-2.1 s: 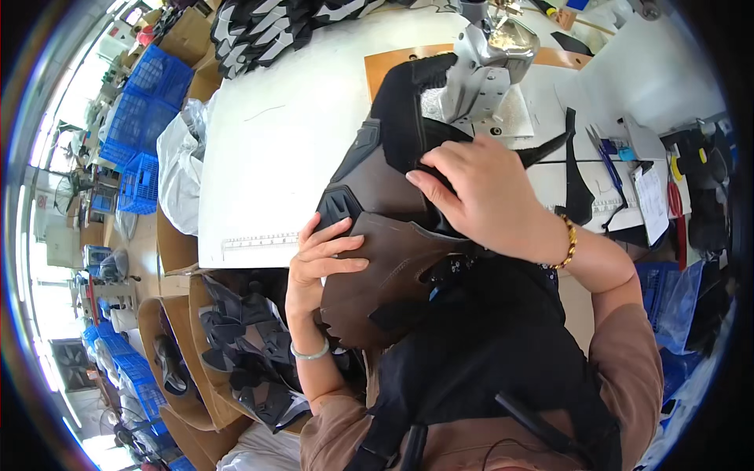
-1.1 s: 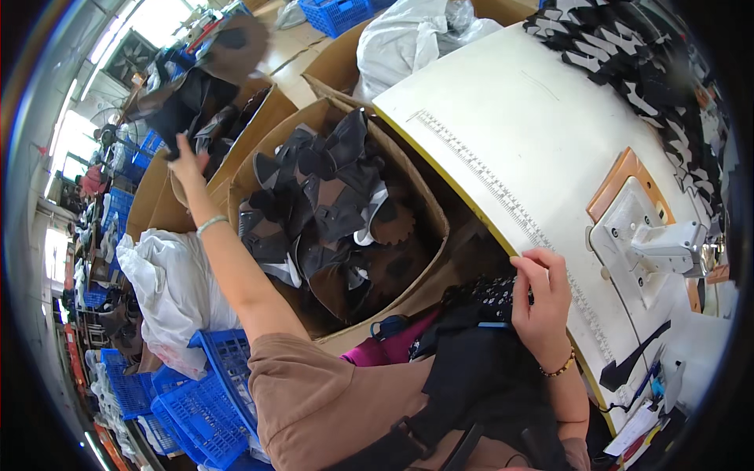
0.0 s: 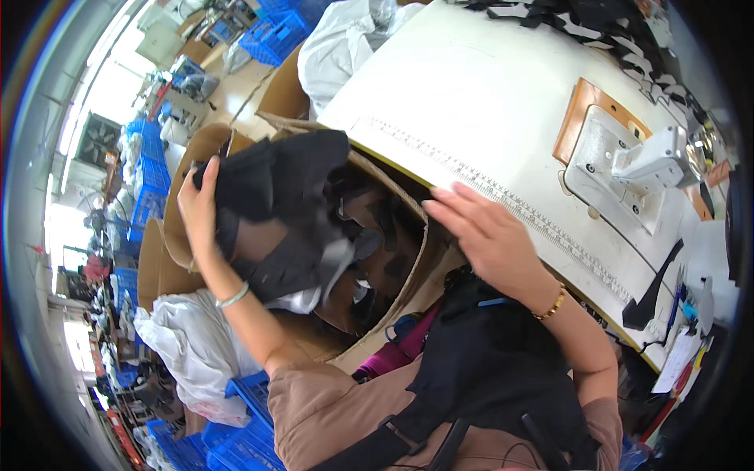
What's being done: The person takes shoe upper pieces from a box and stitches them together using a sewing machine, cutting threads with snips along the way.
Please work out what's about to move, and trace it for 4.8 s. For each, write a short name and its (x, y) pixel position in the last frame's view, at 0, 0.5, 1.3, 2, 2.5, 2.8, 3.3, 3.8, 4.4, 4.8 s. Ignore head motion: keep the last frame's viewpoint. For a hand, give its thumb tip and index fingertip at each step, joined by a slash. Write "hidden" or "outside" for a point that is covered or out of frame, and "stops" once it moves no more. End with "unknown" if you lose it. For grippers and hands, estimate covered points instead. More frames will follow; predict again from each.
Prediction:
brown and black shoe upper: (277, 218) (485, 279) (626, 224) (603, 184) (605, 190) (607, 190) (598, 185) (620, 196) (627, 177) (625, 175)
left hand: (211, 160)/(207, 169) (356, 86)/(355, 111) (588, 128)/(583, 123) (640, 102)/(630, 82) (594, 18)/(621, 47) (590, 20)/(614, 44) (624, 171)/(629, 124) (659, 272)/(677, 259) (662, 239)/(675, 215) (672, 176)/(666, 159)
right hand: (468, 232)/(437, 205) (413, 326)/(400, 305) (651, 229)/(656, 223) (680, 190)/(681, 207) (677, 194)/(683, 216) (679, 191)/(684, 211) (677, 192)/(680, 212) (689, 193)/(685, 217) (681, 182)/(670, 198) (677, 171)/(665, 182)

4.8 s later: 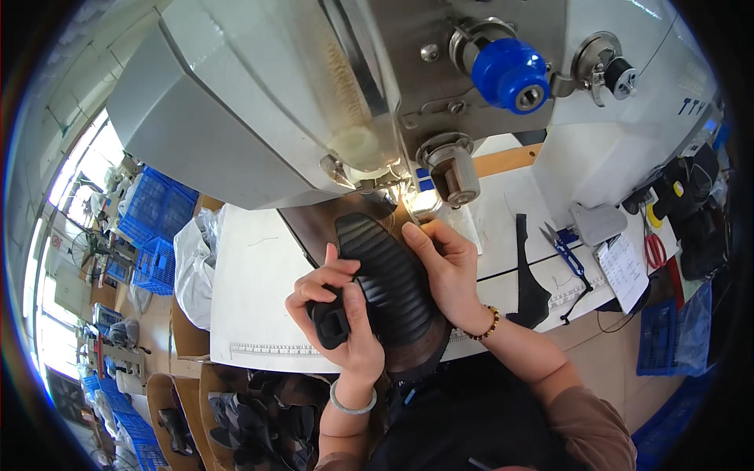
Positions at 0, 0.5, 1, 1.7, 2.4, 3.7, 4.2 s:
brown and black shoe upper: (379, 273) (382, 272) (381, 267) (374, 258) (372, 252) (369, 246) (372, 240)
left hand: (358, 286)/(329, 294) (310, 257)/(288, 263) (300, 222)/(283, 223) (294, 194)/(281, 182) (311, 232)/(304, 205) (388, 278)/(396, 223) (392, 263)/(403, 227)
right hand: (408, 229)/(409, 245) (413, 243)/(417, 242) (415, 249)/(428, 253) (410, 264)/(426, 268) (407, 250)/(404, 245) (436, 261)/(421, 257) (441, 253)/(431, 250)

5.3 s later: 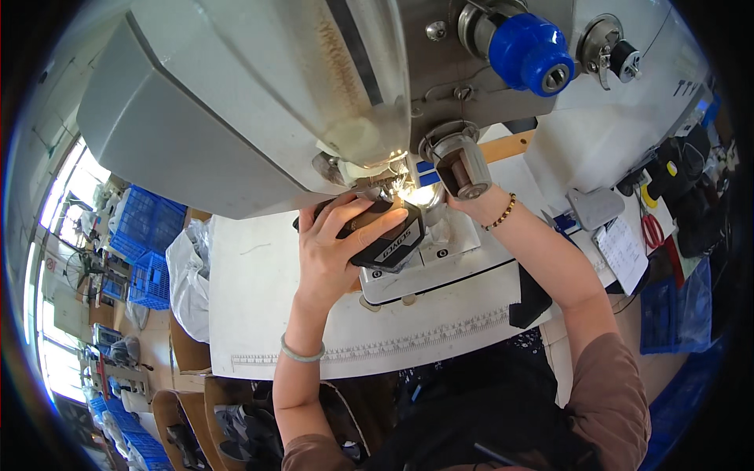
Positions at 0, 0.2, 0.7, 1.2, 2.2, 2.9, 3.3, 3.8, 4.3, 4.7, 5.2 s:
brown and black shoe upper: (371, 226) (370, 221) (364, 210) (366, 212) (364, 206) (334, 229) (330, 226) (326, 225) (333, 233) (339, 244) (334, 242)
left hand: (373, 242)/(399, 217) (351, 256)/(369, 231) (381, 221)/(394, 225) (374, 223)/(384, 224) (342, 183)/(356, 176) (359, 225)/(356, 202) (358, 222)/(355, 198) (353, 212)/(352, 192) (353, 228)/(357, 211) (366, 242)/(364, 227) (371, 236)/(361, 222)
right hand: (412, 155)/(419, 157) (415, 152)/(422, 159) (424, 153)/(429, 164) (430, 166)/(434, 175) (417, 161)/(413, 152) (434, 227)/(426, 216) (416, 238)/(399, 227) (406, 237)/(395, 219) (411, 249)/(387, 236) (419, 250)/(401, 240) (419, 244)/(405, 232)

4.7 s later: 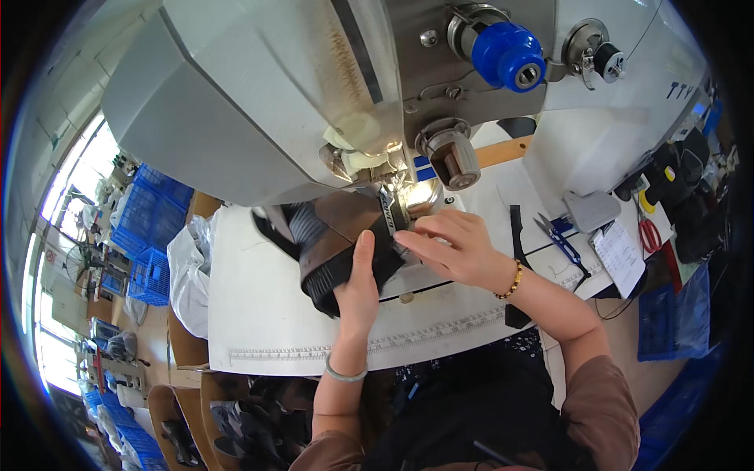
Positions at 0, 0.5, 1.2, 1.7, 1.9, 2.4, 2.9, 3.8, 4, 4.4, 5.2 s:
brown and black shoe upper: (339, 239) (334, 237) (332, 236) (330, 245) (336, 253) (334, 252) (349, 292) (349, 287) stops
blue-handled thread snips: (561, 241) (561, 241) (561, 241) (561, 241) (561, 241) (561, 241) (561, 241) (488, 240) (453, 233) (452, 227) (433, 211)
left hand: (365, 238)/(363, 224) (371, 232)/(361, 218) (356, 213)/(365, 212) (345, 186)/(336, 184) (371, 215)/(363, 198) (364, 217)/(359, 198) (406, 231)/(388, 199) (391, 227)/(384, 188) (393, 228)/(388, 191) (394, 226)/(387, 189) (396, 221)/(395, 202)
right hand: (417, 247)/(399, 236) (417, 242)/(404, 228) (407, 242)/(398, 219) (355, 233)/(356, 253) (366, 234)/(361, 253) (353, 248)/(355, 252) (397, 280)/(386, 264) (481, 257)/(481, 222) (452, 252)/(448, 218) (447, 243)/(434, 215) (449, 224)/(429, 208)

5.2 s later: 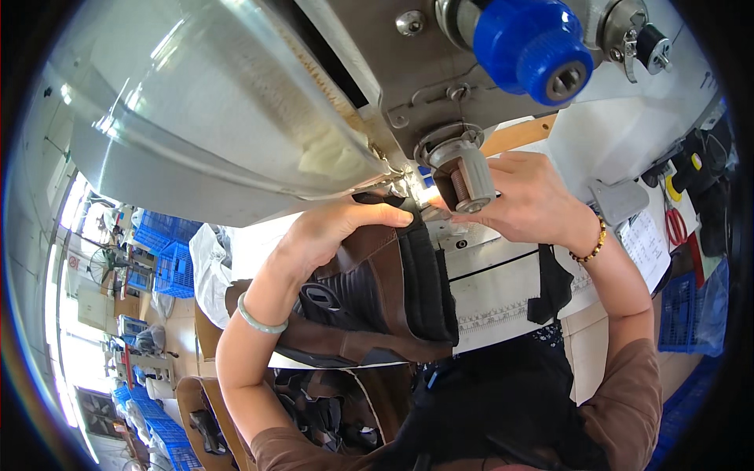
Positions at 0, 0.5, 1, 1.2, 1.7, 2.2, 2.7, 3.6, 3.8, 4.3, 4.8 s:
brown and black shoe upper: (365, 288) (366, 288) (367, 285) (366, 287) (357, 286) (353, 279) (348, 275) (346, 275) (339, 266) (397, 309) (456, 323)
blue-handled thread snips: (445, 212) (457, 207) (455, 212) (452, 212) (434, 266) (436, 259) (427, 268) (430, 270) (419, 276) (581, 233) (589, 234)
left hand: (407, 221)/(406, 199) (395, 210)/(399, 201) (408, 216)/(397, 212) (404, 212)/(400, 207) (402, 217)/(394, 216) (404, 207)/(391, 207) (379, 198)/(369, 178) (391, 210)/(390, 209) (388, 201)/(391, 204) (378, 215)/(384, 208) (410, 224)/(413, 214)
right hand: (466, 220)/(443, 205) (456, 217)/(453, 203) (467, 216)/(465, 200) (462, 220)/(461, 204) (408, 276)/(416, 271) (407, 269)/(407, 263) (399, 279)/(392, 254) (406, 277)/(399, 260) (397, 276)/(393, 249) (578, 242)/(585, 221) (442, 192)/(450, 203)

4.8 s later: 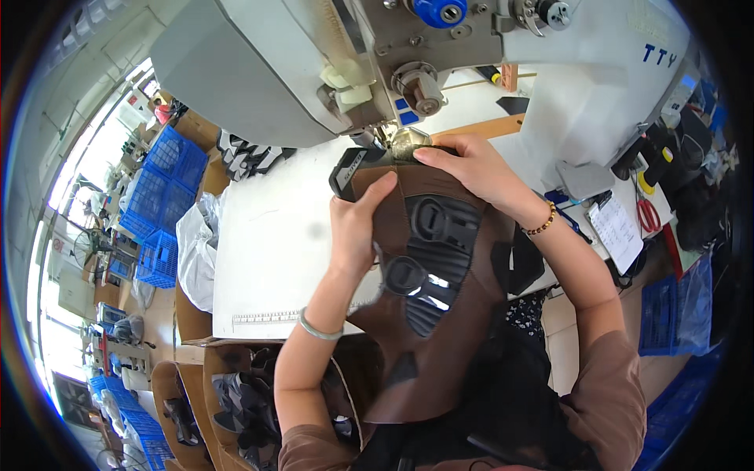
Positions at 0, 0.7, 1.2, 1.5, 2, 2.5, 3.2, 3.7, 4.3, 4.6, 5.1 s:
brown and black shoe upper: (430, 277) (436, 263) (431, 265) (428, 260) (419, 262) (411, 249) (367, 243) (347, 231) (357, 220) (342, 226) (341, 224)
left hand: (390, 180)/(393, 175) (391, 180)/(389, 172) (388, 177)/(387, 171) (385, 173)/(386, 169) (399, 174)/(401, 169) (390, 163)/(399, 171) (381, 162)/(385, 162) (381, 162)/(384, 163) (250, 181)/(250, 180) (394, 201)/(393, 164) (392, 203)/(392, 163)
right hand: (419, 154)/(426, 170) (420, 152)/(435, 167) (416, 152)/(436, 163) (416, 147)/(434, 153) (415, 150)/(437, 150) (420, 143)/(435, 133) (423, 157)/(430, 168) (413, 172)/(407, 193) (405, 190)/(409, 194) (404, 186)/(402, 185) (415, 196)/(406, 190)

